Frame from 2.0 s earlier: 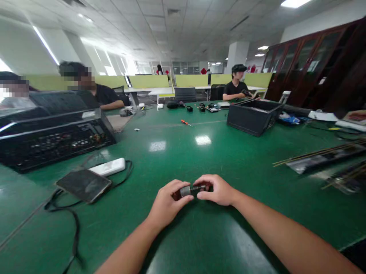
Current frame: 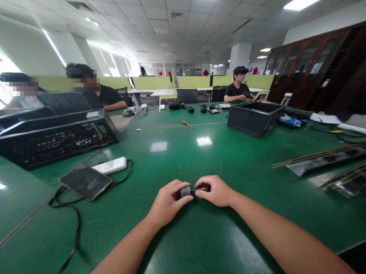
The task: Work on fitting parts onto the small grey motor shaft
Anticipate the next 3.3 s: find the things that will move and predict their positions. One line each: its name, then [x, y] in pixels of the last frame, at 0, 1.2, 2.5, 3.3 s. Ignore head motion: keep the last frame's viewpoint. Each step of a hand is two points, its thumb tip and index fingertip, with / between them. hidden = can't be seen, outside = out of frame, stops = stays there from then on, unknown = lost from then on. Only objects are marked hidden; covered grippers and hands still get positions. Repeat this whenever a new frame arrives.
small grey motor with shaft: [186, 192] [185, 190] [182, 185] [181, 184]
left hand: [192, 196]/[192, 188] [191, 195]/[190, 186] [186, 188]/[187, 181] [186, 188]/[186, 181]

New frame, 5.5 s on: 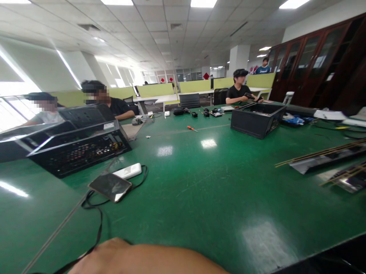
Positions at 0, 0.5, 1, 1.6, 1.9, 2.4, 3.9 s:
small grey motor with shaft: hidden hidden [160, 222] [191, 192] stops

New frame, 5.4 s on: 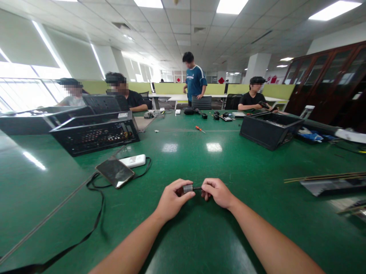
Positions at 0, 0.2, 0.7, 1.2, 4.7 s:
small grey motor with shaft: [189, 189] [189, 189] [188, 187] [187, 187] [136, 261]
left hand: [194, 193]/[194, 185] [194, 193]/[194, 185] [192, 190]/[192, 184] [192, 190]/[192, 183] [148, 262]/[155, 247]
right hand: [202, 187]/[204, 193] [202, 187]/[204, 192] [204, 185]/[205, 191] [206, 184]/[207, 189] [174, 233]/[166, 221]

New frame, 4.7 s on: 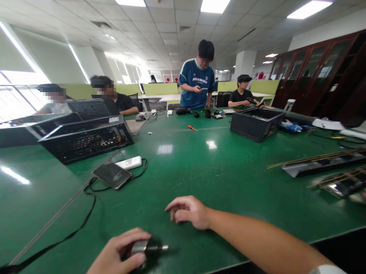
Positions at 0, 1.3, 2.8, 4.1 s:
small grey motor with shaft: [142, 247] [190, 188] [188, 186] [188, 185]
left hand: [152, 247]/[158, 236] [194, 192]/[193, 185] [193, 191]/[192, 183] [192, 189]/[191, 181]
right hand: [173, 219]/[165, 212] [195, 190]/[195, 191] [198, 189]/[198, 189] [201, 188]/[201, 188]

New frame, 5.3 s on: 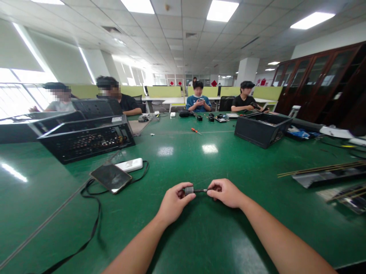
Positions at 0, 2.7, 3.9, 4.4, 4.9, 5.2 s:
small grey motor with shaft: [190, 190] [94, 244] [190, 192] stops
right hand: [208, 194]/[208, 194] [117, 212]/[112, 227] [198, 194]/[196, 194] [197, 193]/[196, 195] stops

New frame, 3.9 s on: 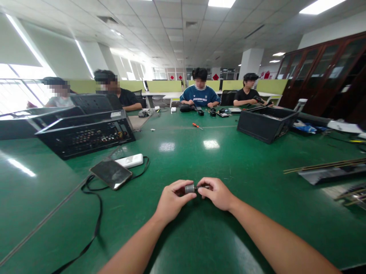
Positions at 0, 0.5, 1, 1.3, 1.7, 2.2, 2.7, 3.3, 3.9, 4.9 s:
left hand: [195, 195]/[195, 185] [195, 194]/[195, 185] [195, 193]/[194, 185] [194, 192]/[193, 184] [193, 190]/[192, 183] [192, 189]/[190, 181] stops
right hand: [199, 191]/[197, 190] [198, 189]/[197, 192] [199, 189]/[198, 192] [199, 188]/[199, 192] [199, 187]/[200, 192] [201, 187]/[202, 191] [202, 186]/[203, 191] [203, 184]/[205, 190] [204, 184]/[205, 189] [208, 182]/[209, 189]

